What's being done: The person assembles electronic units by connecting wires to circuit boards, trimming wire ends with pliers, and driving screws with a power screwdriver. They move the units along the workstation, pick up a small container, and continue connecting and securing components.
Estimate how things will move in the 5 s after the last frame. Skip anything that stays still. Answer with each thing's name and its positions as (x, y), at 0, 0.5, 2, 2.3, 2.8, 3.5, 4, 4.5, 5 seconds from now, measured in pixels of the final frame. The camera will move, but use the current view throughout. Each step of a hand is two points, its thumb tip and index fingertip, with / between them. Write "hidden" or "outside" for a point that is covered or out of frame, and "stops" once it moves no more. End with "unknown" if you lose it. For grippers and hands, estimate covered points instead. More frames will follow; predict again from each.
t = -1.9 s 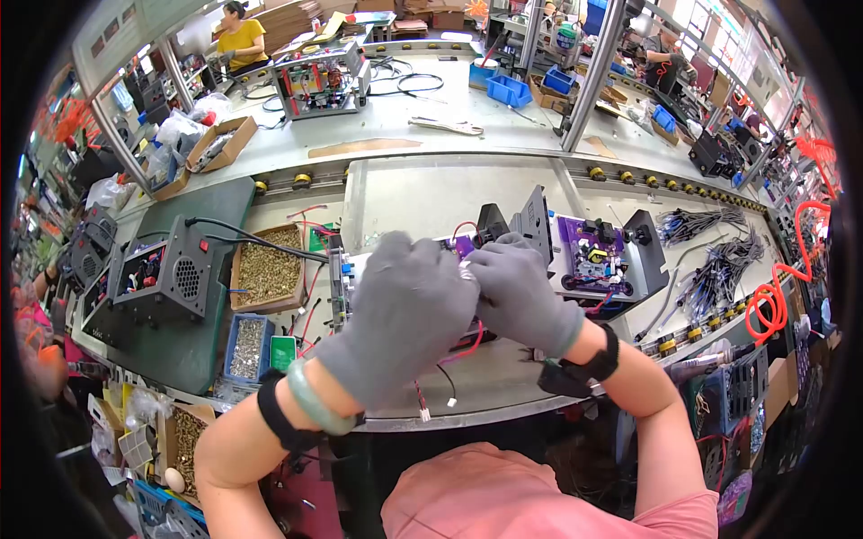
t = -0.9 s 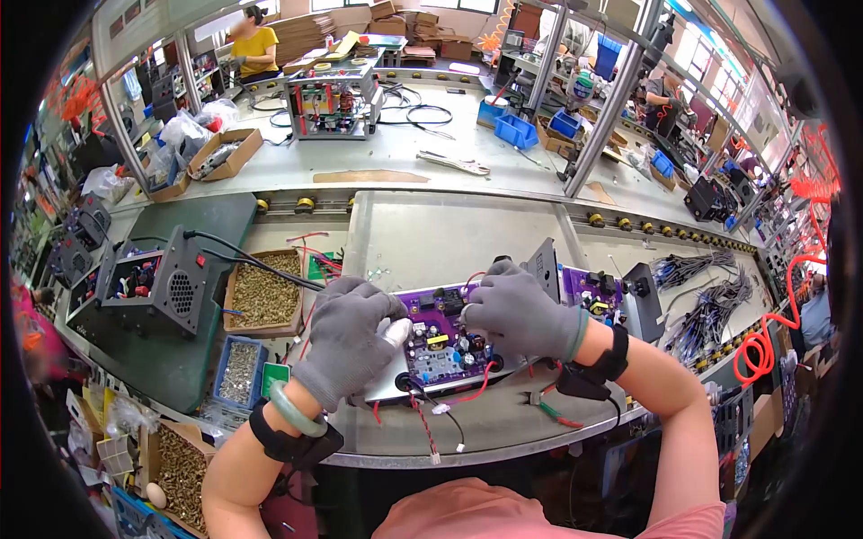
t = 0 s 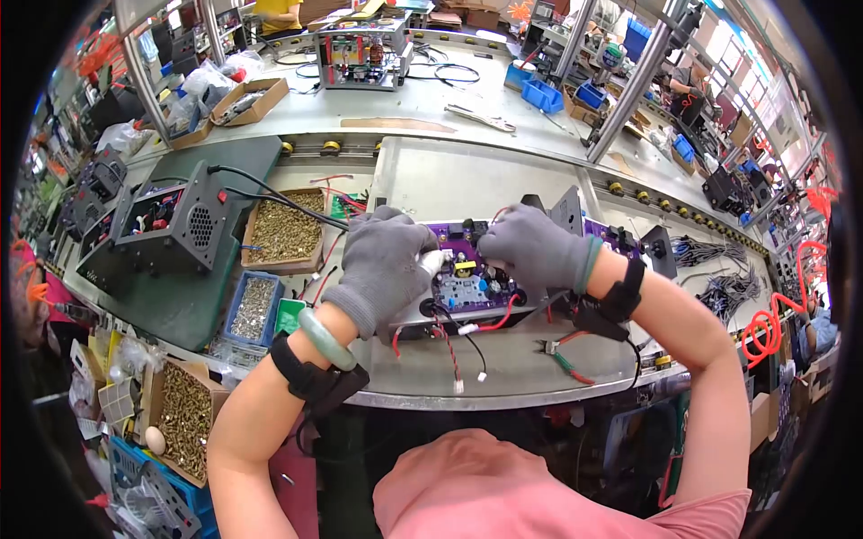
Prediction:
red and black twisted wire with white connector: (452, 357) (452, 357) (452, 357) (452, 357) (452, 357) (427, 312) (411, 281) (416, 260) (413, 261)
left hand: (432, 256)/(430, 246) (435, 254)/(431, 244) (421, 227)/(418, 200) (420, 231)/(419, 225) (414, 210)/(411, 196) (471, 365)/(475, 346) (400, 249)/(389, 241) (410, 228)/(407, 232) (407, 226)/(407, 233)
right hand: (501, 263)/(500, 260) (504, 262)/(501, 260) (510, 244)/(515, 246) (509, 249)/(514, 246) (514, 258)/(514, 253) (441, 287)/(431, 284) (432, 331)/(436, 318) (442, 312)/(446, 309) (426, 306)/(431, 301)

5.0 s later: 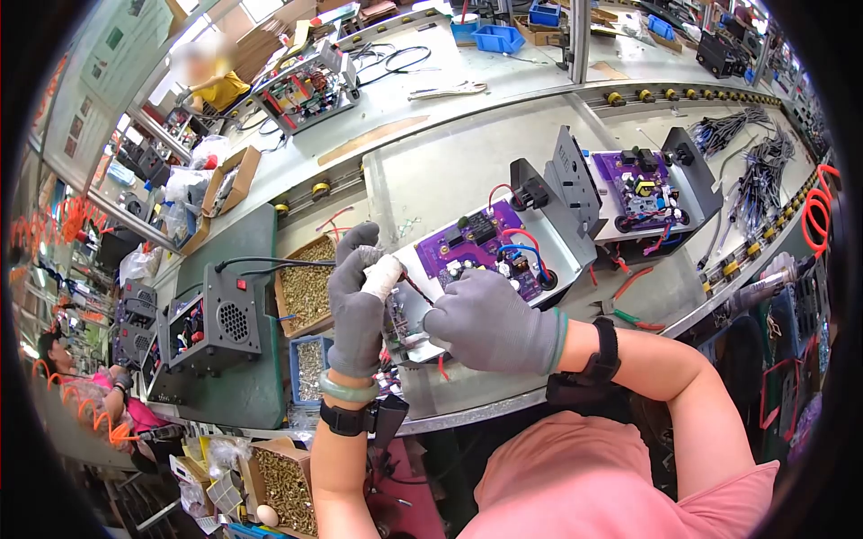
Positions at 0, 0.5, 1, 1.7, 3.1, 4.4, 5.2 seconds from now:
red and black twisted wire with white connector: (418, 290) (416, 281) (413, 277) (414, 296) (396, 272) hidden hidden
black wire with white connector: (517, 362) (517, 362) (517, 362) (517, 362) (517, 362) (405, 298) (436, 301)
left hand: (391, 264)/(395, 270) (400, 253)/(397, 259) (352, 288)/(323, 258) (407, 308)/(410, 281) (380, 311)/(381, 278) (391, 301)/(384, 279) (388, 319)/(373, 275)
right hand: (446, 333)/(449, 326) (436, 333)/(439, 331) (407, 280)/(401, 286) (409, 316)/(404, 324) (416, 282)/(414, 276) (402, 311)/(398, 307) (406, 286)/(407, 295)

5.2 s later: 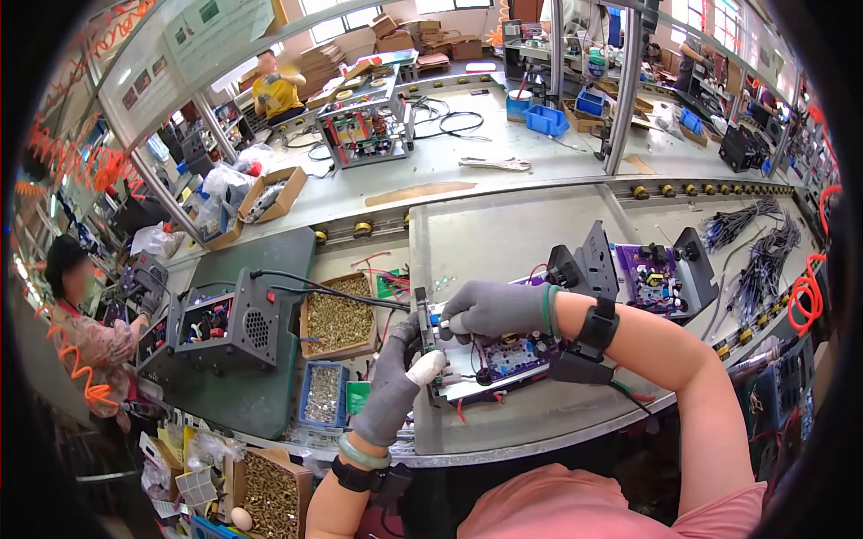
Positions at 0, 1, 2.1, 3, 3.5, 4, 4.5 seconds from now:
red and blue twisted wire with white connectors: hidden hidden hidden (402, 340) (492, 299) (486, 293) (484, 285)
black wire with white connector: (472, 350) (464, 372) (464, 372) hidden hidden hidden hidden
left hand: (442, 356)/(427, 318) (315, 380)/(314, 369) (372, 400)/(369, 394) (453, 370)/(450, 333) (483, 312)/(482, 305) (486, 315)/(486, 311) (494, 327)/(458, 308)
right hand: (455, 332)/(451, 340) (559, 299)/(550, 286) (559, 313)/(554, 307) (456, 390)/(462, 365) (552, 300)/(546, 285) stops

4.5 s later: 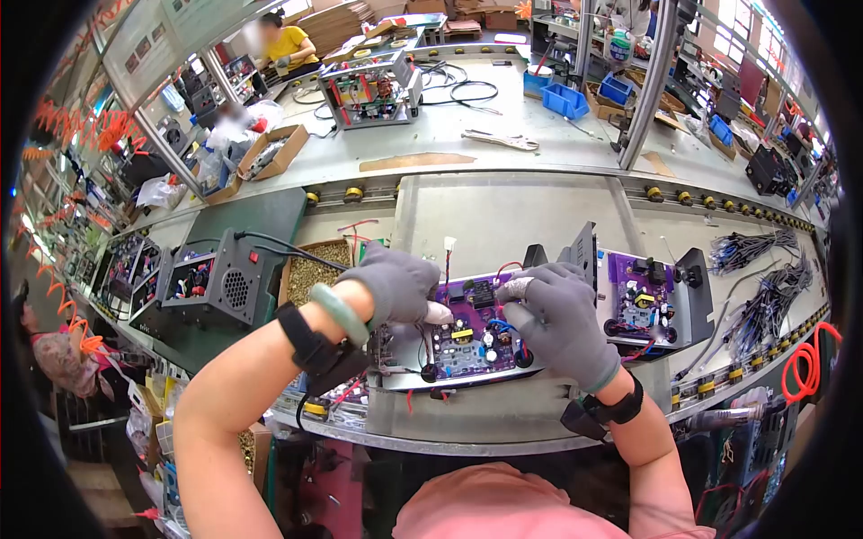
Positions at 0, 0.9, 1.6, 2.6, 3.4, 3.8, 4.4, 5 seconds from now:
small white and orange bottle: hidden hidden hidden hidden (311, 227) (311, 227) (311, 227) (345, 202)
red and blue twisted wire with white connectors: (446, 276) (387, 318) (395, 296) hidden hidden hidden hidden hidden
left hand: (448, 325)/(417, 297) (379, 327)/(381, 317) (376, 327)/(378, 304) (365, 352)/(363, 349) (362, 381)/(357, 367) (357, 375)/(355, 364) (349, 348)/(344, 327) (345, 220)/(337, 197)
right hand: (510, 309)/(508, 299) (401, 315)/(396, 309) (414, 298)/(415, 297) (511, 322)/(507, 314) (511, 328)/(506, 320) (510, 326)/(505, 320) (509, 325)/(506, 317) (505, 313)/(506, 297)

